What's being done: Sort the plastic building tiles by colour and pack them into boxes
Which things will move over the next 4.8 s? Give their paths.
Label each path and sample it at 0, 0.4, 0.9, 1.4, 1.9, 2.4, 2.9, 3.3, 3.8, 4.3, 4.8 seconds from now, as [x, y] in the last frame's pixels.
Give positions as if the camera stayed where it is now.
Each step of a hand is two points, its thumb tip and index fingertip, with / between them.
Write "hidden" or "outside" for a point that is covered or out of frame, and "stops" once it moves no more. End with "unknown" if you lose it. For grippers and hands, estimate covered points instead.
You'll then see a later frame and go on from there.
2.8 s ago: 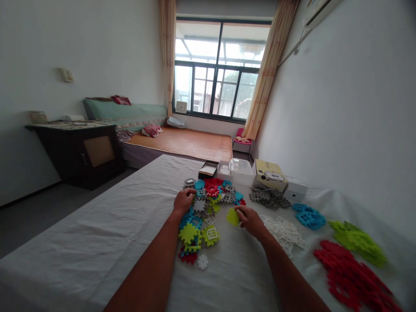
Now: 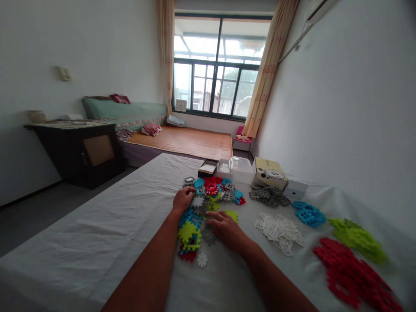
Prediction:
grey window tile: [209, 235] [217, 233] [217, 228] [220, 226] [229, 235] [229, 235] [233, 230] [236, 226] [238, 228] [239, 232] [240, 237]
left hand: [192, 193]/[196, 191] [192, 193]/[196, 191] [192, 193]/[196, 191] [192, 193]/[196, 191] [192, 193]/[196, 191] [192, 193]/[196, 191] [187, 192]/[191, 188] [199, 205]/[200, 200] [187, 211]/[190, 215] [190, 212]/[193, 216] [194, 215]/[197, 218]
right hand: [213, 231]/[205, 225] [219, 224]/[213, 223] [214, 229]/[215, 230] [221, 220]/[218, 208] [241, 199]/[242, 194] [252, 197]/[250, 194] [230, 237]/[223, 230] [241, 227]/[236, 220] [242, 229]/[237, 225] [245, 232]/[241, 230] [245, 236]/[241, 234]

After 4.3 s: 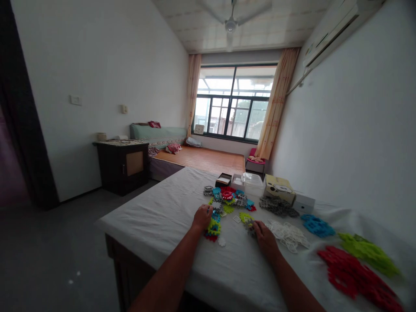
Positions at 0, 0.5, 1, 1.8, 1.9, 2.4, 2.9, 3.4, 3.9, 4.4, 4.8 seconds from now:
grey window tile: [250, 227] [251, 229] [282, 200] hidden hidden hidden hidden hidden hidden hidden hidden
grey square tile: hidden hidden hidden hidden hidden [246, 226] [246, 226] [246, 226] [244, 219] [246, 214] [249, 214]
solid red tile: hidden hidden hidden [229, 194] [232, 197] [234, 224] stops
left hand: [212, 207]/[213, 212] [215, 209]/[216, 213] [216, 210]/[217, 213] [218, 190]/[218, 190] [221, 193]/[221, 193] [216, 197]/[218, 198] [219, 205]/[221, 204] [223, 202]/[224, 204] [219, 200]/[222, 203] stops
right hand: [254, 225]/[252, 226] [254, 226]/[251, 228] [286, 196]/[287, 197] [238, 193]/[237, 194] [237, 196]/[235, 197] [242, 191]/[238, 192] [229, 193]/[229, 196] [252, 240]/[246, 217] [247, 224]/[246, 217] [254, 217]/[254, 219] [256, 216]/[255, 216]

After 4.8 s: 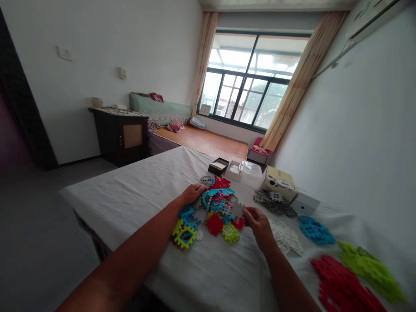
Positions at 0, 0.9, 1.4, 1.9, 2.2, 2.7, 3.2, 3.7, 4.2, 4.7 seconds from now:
grey square tile: [237, 208] [271, 196] hidden hidden hidden hidden hidden hidden hidden hidden
grey lattice tile: hidden hidden [227, 212] [232, 210] [224, 205] [261, 196] hidden hidden hidden hidden
grey window tile: hidden hidden hidden hidden hidden hidden [203, 193] [204, 189] [215, 201] [272, 198]
left hand: [205, 187]/[209, 190] [207, 188]/[210, 189] [208, 205]/[215, 197] [209, 201]/[210, 197] [214, 202]/[216, 198] [208, 189]/[210, 190] [202, 189]/[203, 189] [202, 186]/[205, 186] [213, 194]/[216, 195] [210, 189]/[212, 191]
right hand: [246, 211]/[244, 211] [251, 196]/[251, 195] [234, 208]/[231, 205] [229, 207]/[227, 204] [227, 205]/[225, 202] [267, 198]/[268, 198] [246, 206]/[245, 197] [235, 207]/[230, 201] [225, 205]/[223, 203] [265, 200]/[263, 200]

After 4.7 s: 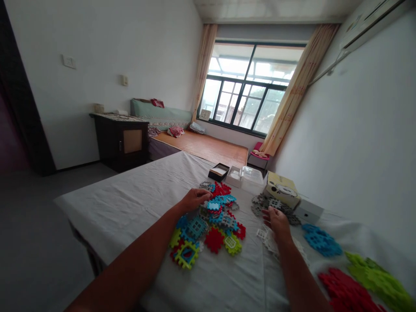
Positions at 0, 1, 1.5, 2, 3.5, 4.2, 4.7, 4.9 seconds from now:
blue square tile: hidden hidden hidden hidden [215, 204] [219, 205] [289, 205] [324, 231]
left hand: [210, 196]/[212, 198] [202, 189]/[204, 191] [205, 191]/[206, 192] [204, 190]/[205, 192] [207, 200]/[211, 199] [215, 207]/[218, 205] [213, 203]/[215, 202] [211, 199]/[214, 199]
right hand: [267, 207]/[265, 207] [251, 205]/[244, 199] [272, 222]/[280, 216] [280, 195]/[284, 192] [218, 222]/[217, 214] [226, 213]/[227, 202] [296, 207]/[297, 206] [337, 232]/[337, 232]

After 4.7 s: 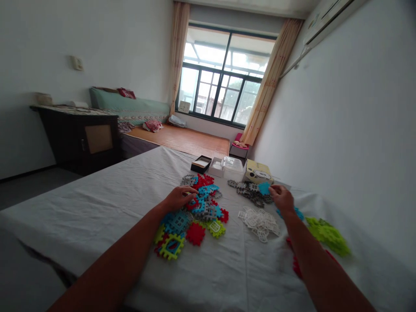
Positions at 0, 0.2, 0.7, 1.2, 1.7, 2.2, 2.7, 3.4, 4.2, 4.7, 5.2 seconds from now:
blue square tile: [265, 188] [292, 205] hidden hidden hidden hidden hidden hidden hidden hidden hidden
blue square tile: hidden hidden hidden hidden hidden hidden hidden hidden [205, 203] [207, 205] [287, 199]
left hand: [196, 196]/[199, 194] [194, 192]/[197, 192] [194, 195]/[196, 195] [198, 216]/[203, 204] [198, 203]/[200, 201] [197, 195]/[198, 196] [197, 196]/[198, 197] [197, 196]/[198, 197] [196, 201]/[201, 198] [201, 206]/[205, 203] [196, 196]/[199, 195]
right hand: [270, 189]/[271, 188] [301, 204]/[301, 205] [213, 213]/[212, 201] [217, 215]/[214, 201] [221, 216]/[216, 205] [220, 219]/[215, 206] [221, 219]/[215, 204] unknown

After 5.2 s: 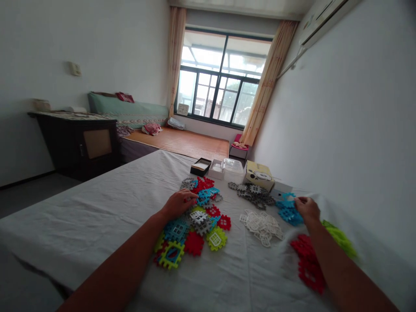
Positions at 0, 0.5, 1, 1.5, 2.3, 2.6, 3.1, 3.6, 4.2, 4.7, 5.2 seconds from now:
small blue tile: [214, 222] [214, 222] [219, 222] [288, 195] [279, 200] hidden hidden hidden hidden hidden hidden
lime green open frame tile: [172, 254] [172, 254] [172, 254] [172, 254] [172, 254] [172, 254] [182, 229] [189, 212] [195, 215] [264, 221] [323, 227]
left hand: [196, 200]/[199, 199] [194, 198]/[197, 198] [194, 200]/[196, 199] [195, 199]/[197, 199] [194, 198]/[196, 198] [185, 187]/[188, 185] [178, 183]/[179, 180] [177, 182]/[179, 180] [180, 184]/[181, 182] [184, 187]/[183, 184] [184, 186]/[183, 184]
right hand: [292, 197]/[294, 199] [266, 198]/[264, 194] [222, 226]/[212, 222] [294, 197]/[294, 196] [282, 204]/[280, 199] [245, 199]/[242, 192] [175, 251]/[165, 241] [195, 207]/[190, 202] [205, 218]/[199, 212] unknown

